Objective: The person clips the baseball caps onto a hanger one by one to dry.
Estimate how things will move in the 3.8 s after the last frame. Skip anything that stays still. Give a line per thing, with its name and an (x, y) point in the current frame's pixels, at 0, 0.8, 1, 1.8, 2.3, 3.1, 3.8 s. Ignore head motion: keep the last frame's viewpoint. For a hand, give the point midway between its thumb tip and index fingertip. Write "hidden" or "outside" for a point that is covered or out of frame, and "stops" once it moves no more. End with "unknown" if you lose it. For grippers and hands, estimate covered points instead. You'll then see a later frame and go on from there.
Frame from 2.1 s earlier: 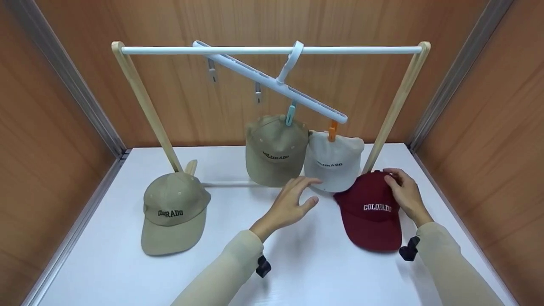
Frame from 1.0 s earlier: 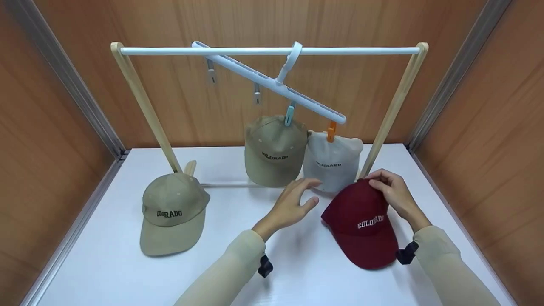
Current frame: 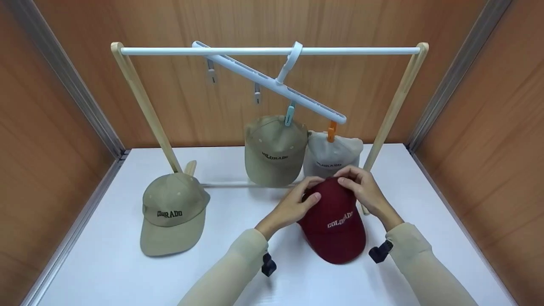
dark red baseball cap: (332, 219) (317, 213) (310, 211) (277, 203) (262, 197) (252, 183) (253, 175)
left hand: (319, 187) (306, 183) (301, 182) (272, 173) (258, 166) (247, 151) (244, 127)
right hand: (333, 179) (322, 177) (317, 176) (289, 174) (273, 168) (263, 153) (257, 140)

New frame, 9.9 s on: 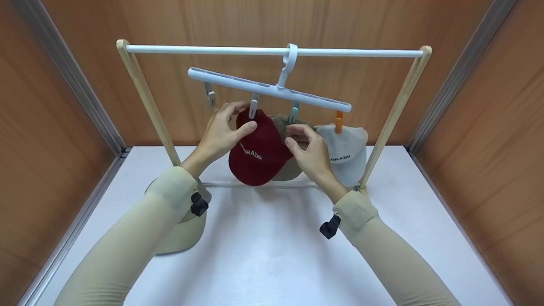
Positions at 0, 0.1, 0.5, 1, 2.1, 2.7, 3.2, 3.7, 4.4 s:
khaki baseball cap: (187, 224) (187, 224) (187, 224) (187, 224) (187, 224) (187, 224) (190, 226) (191, 226) (201, 231)
left hand: (249, 115) (248, 116) (240, 121) (219, 135) (171, 169) (157, 183) (156, 188) (158, 190) (161, 192)
right hand: (283, 134) (284, 135) (289, 141) (290, 151) (275, 182) (265, 190) (261, 193) stops

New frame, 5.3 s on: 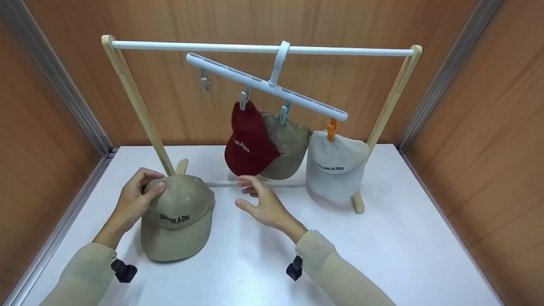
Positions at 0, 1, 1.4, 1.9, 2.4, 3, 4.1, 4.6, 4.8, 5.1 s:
khaki baseball cap: (177, 217) (195, 217) (200, 218) (201, 214) (197, 209) (195, 194) (187, 166) (183, 159) stops
left hand: (160, 180) (180, 181) (186, 180) (185, 176) (183, 169) (180, 156) (174, 127) (170, 119) stops
right hand: (232, 191) (216, 182) (213, 179) (212, 179) (210, 175) (208, 161) (203, 133) (201, 119) (204, 102) (201, 91)

